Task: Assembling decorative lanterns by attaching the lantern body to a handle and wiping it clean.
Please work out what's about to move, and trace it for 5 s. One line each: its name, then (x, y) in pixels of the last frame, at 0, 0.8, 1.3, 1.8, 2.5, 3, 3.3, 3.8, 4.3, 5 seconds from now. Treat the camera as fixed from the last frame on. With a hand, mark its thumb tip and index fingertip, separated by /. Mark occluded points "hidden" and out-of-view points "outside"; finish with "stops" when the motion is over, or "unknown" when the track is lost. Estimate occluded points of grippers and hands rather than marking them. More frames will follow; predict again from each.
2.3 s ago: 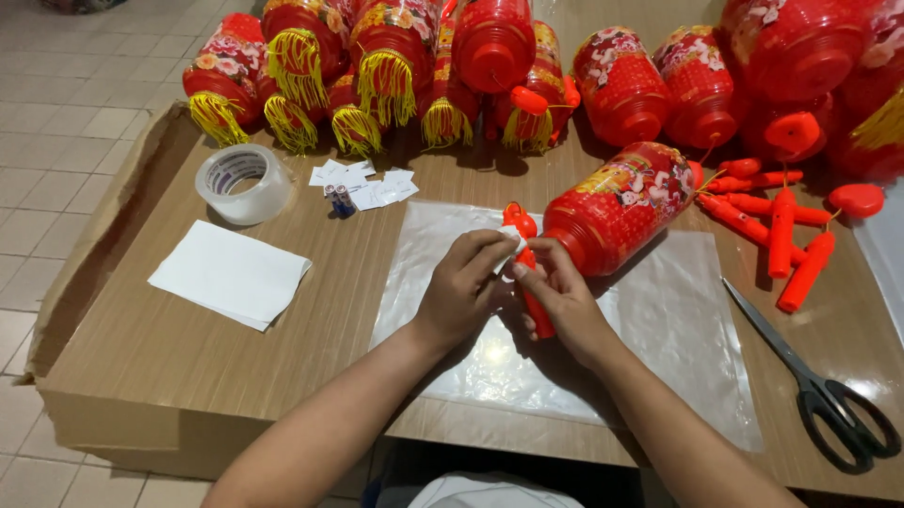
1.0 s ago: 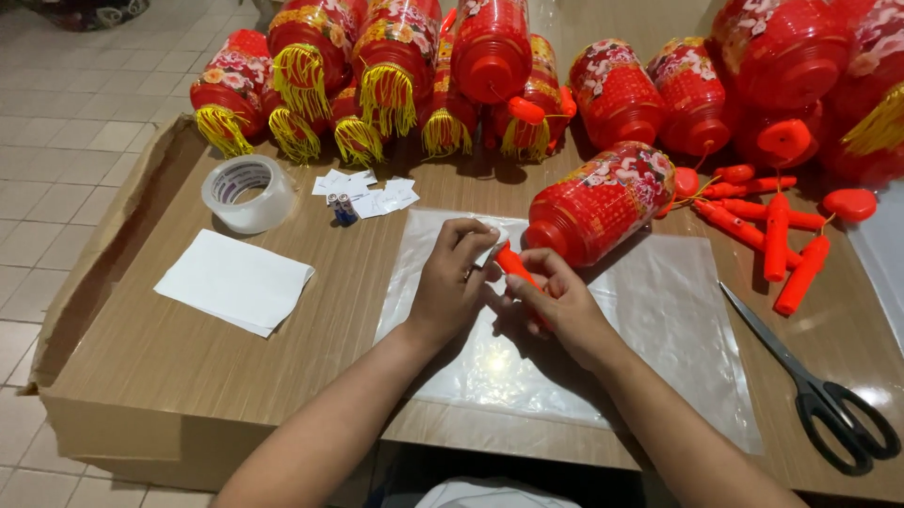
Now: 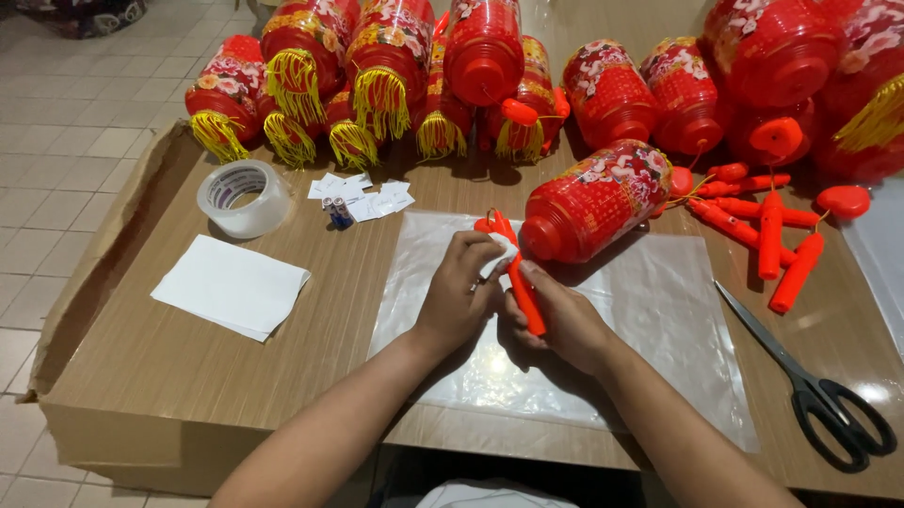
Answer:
red plastic lantern handle: (521, 286) (537, 244) (545, 247) (504, 291) (522, 286) (520, 293) (514, 279) (533, 258) (522, 273) (510, 278)
crumpled white tissue: (499, 254) (534, 281) (520, 318) (491, 255) (505, 274) (514, 283) (489, 269) (503, 280) (479, 254) (443, 236)
left hand: (503, 265)/(504, 252) (525, 309)/(542, 286) (528, 326)/(527, 322) (498, 261)/(494, 251) (512, 289)/(515, 265) (512, 301)/(525, 275) (505, 268)/(505, 258) (515, 280)/(512, 268) (489, 260)/(490, 243) (451, 228)/(460, 240)
right hand: (523, 263)/(496, 289) (544, 244)/(522, 262) (542, 248)/(539, 259) (507, 280)/(484, 257) (550, 239)/(500, 258) (542, 242)/(496, 266) (497, 307)/(489, 274) (539, 243)/(513, 229) (509, 280)/(498, 260) (516, 296)/(512, 266)

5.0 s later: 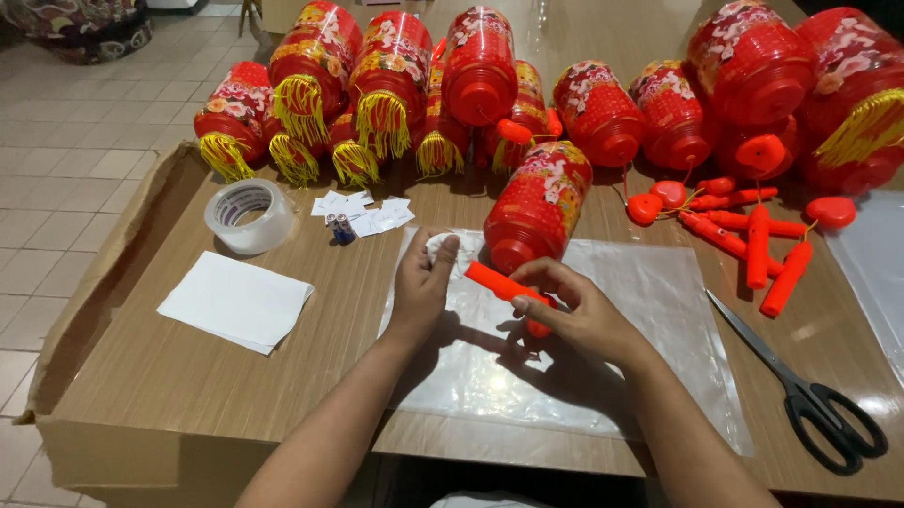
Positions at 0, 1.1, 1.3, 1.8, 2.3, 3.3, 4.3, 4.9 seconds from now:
red plastic lantern handle: (508, 288) (521, 307) (516, 294) (511, 282) (512, 267) (502, 263) (499, 261) (565, 233)
crumpled white tissue: (444, 248) hidden hidden (448, 265) (460, 263) (461, 271) (476, 273) (498, 279)
left hand: (451, 240)/(460, 253) (507, 281)/(488, 307) (499, 270)/(481, 302) (460, 253)/(447, 298) (450, 242)/(448, 268) (451, 232)/(475, 255) (490, 255)/(490, 257) (507, 276)/(504, 261)
right hand: (515, 304)/(510, 276) (507, 325)/(514, 299) (511, 308)/(516, 288) (531, 300)/(540, 271) (545, 262)/(544, 270) (533, 284)/(550, 257) (513, 297)/(516, 268) (569, 251)/(548, 262)

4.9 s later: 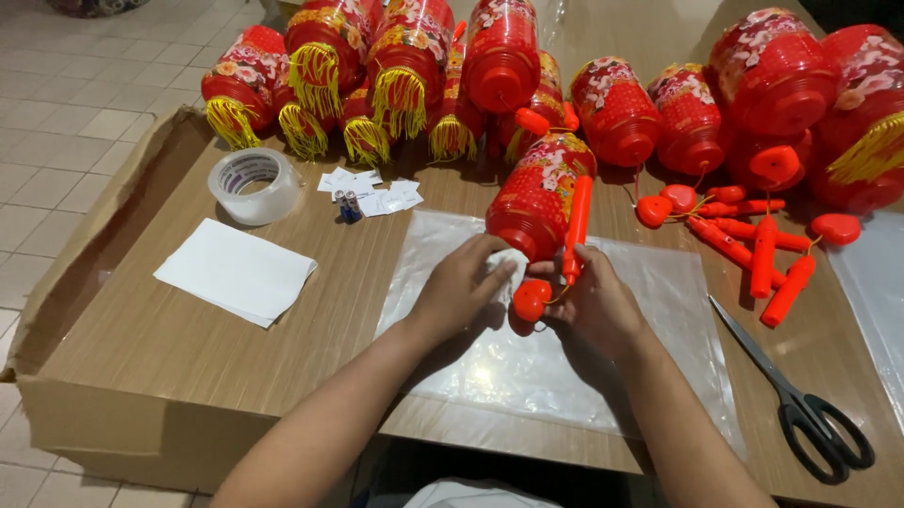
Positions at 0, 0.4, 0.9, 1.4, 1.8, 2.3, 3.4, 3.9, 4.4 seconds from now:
red plastic lantern handle: (576, 227) (569, 228) (569, 238) (554, 246) (589, 269) (596, 267) (578, 258) (572, 253) (549, 245)
crumpled white tissue: (507, 268) (533, 292) (526, 288) (498, 248) (523, 250) (537, 262) (505, 266) stops
left hand: (517, 266)/(514, 250) (539, 290)/(539, 273) (546, 308)/(526, 271) (506, 254)/(502, 239) (530, 281)/(541, 239) (532, 287)/(541, 259) (513, 275)/(514, 252) (513, 266)/(520, 253) (530, 295)/(518, 264)
right hand: (579, 245)/(556, 255) (571, 244)/(559, 259) (568, 249)/(539, 269) (514, 287)/(496, 267) (541, 261)/(529, 268) (555, 254)/(539, 238) (529, 285)/(530, 250) (522, 305)/(534, 270) (525, 296)/(550, 276)

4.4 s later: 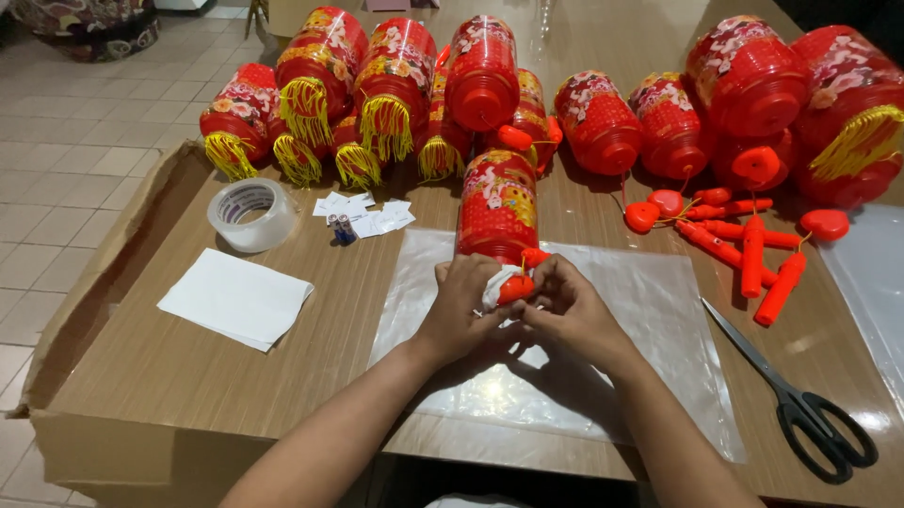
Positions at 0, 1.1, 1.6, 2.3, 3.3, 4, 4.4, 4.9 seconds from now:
red floral lantern: (499, 209) (499, 209) (499, 209) (497, 237) (520, 233) (524, 218) (532, 220) (509, 230)
red plastic lantern handle: (537, 258) (559, 258) (561, 265) (568, 234) stops
crumpled white tissue: (497, 285) (515, 298) (455, 249) (512, 269) (518, 285) (501, 269) (491, 265) (467, 265)
left hand: (521, 309)/(508, 278) (514, 299)/(524, 272) (452, 249)/(457, 224) (510, 290)/(518, 270) (512, 308)/(524, 295) (496, 282)/(497, 271) (482, 272)/(490, 256) (476, 261)/(489, 254)
right hand: (517, 310)/(540, 289) (552, 257)/(527, 264) (551, 291)/(558, 294) (510, 309)/(532, 230) (601, 229)/(553, 237) (600, 253)/(550, 248) (605, 249)/(551, 246) (557, 303)/(567, 222)

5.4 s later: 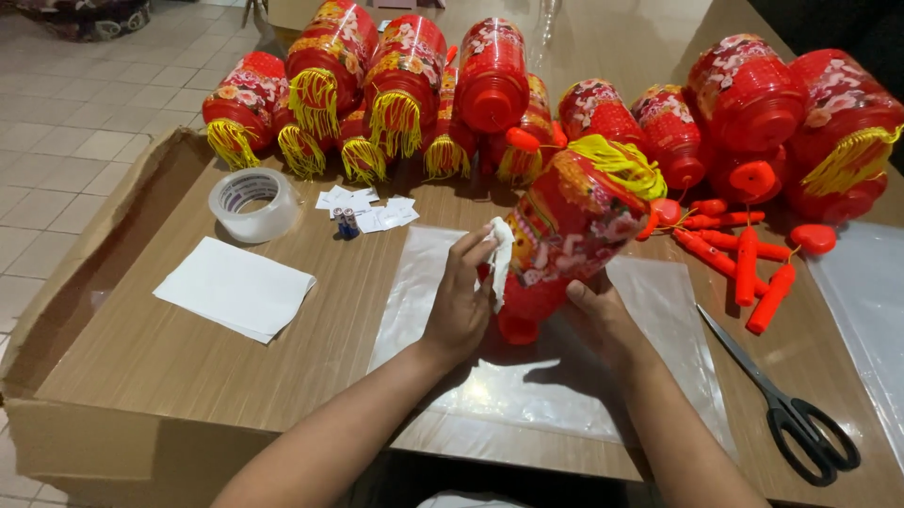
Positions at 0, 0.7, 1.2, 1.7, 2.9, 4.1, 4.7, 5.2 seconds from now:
red floral lantern: (569, 230) (568, 231) (514, 265) (480, 279) (615, 222) (512, 272) (543, 244) (545, 247)
crumpled white tissue: (500, 258) (525, 278) (484, 272) (504, 288) (567, 288) (484, 227) (549, 295) (554, 300)
left hand: (490, 274)/(497, 240) (527, 310)/(532, 276) (481, 271)/(472, 260) (515, 280)/(517, 267) (558, 292)/(573, 284) (476, 214)/(481, 199) (547, 299)/(558, 285) (557, 308)/(563, 291)
right hand: (561, 282)/(565, 229) (596, 261)/(543, 232) (511, 322)/(550, 239) (499, 346)/(528, 253) (685, 235)/(609, 196) (573, 267)/(521, 260) (588, 253)/(584, 231) (579, 257)/(587, 228)

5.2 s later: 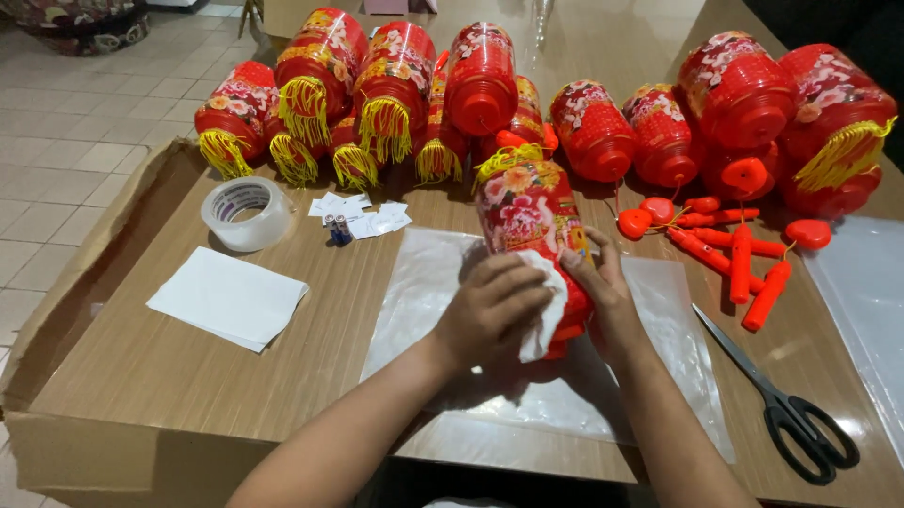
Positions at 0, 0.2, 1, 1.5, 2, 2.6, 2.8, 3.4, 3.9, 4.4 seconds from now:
red floral lantern: (534, 248) (532, 250) (514, 286) (531, 266) (502, 288) (549, 258) (520, 284) (549, 252) (517, 285) (514, 279)
crumpled white tissue: (544, 302) (539, 298) (484, 244) (544, 307) (450, 232) (554, 303) (517, 276) (546, 298) (513, 266) (468, 236)
left hand: (548, 310)/(553, 293) (540, 306)/(548, 288) (476, 239)/(484, 224) (545, 303)/(554, 292) (435, 215)/(446, 205) (553, 304)/(564, 294) (514, 264)/(524, 254) (543, 289)/(557, 279) (506, 257)/(518, 244) (456, 225)/(468, 211)
right hand: (569, 258)/(577, 229) (567, 257)/(578, 227) (566, 269)/(538, 240) (571, 258)/(563, 233) (556, 271)/(528, 253) (582, 245)/(587, 219) (548, 277)/(552, 232) (588, 248)/(591, 227) (552, 271)/(546, 244) (561, 266)/(538, 240)

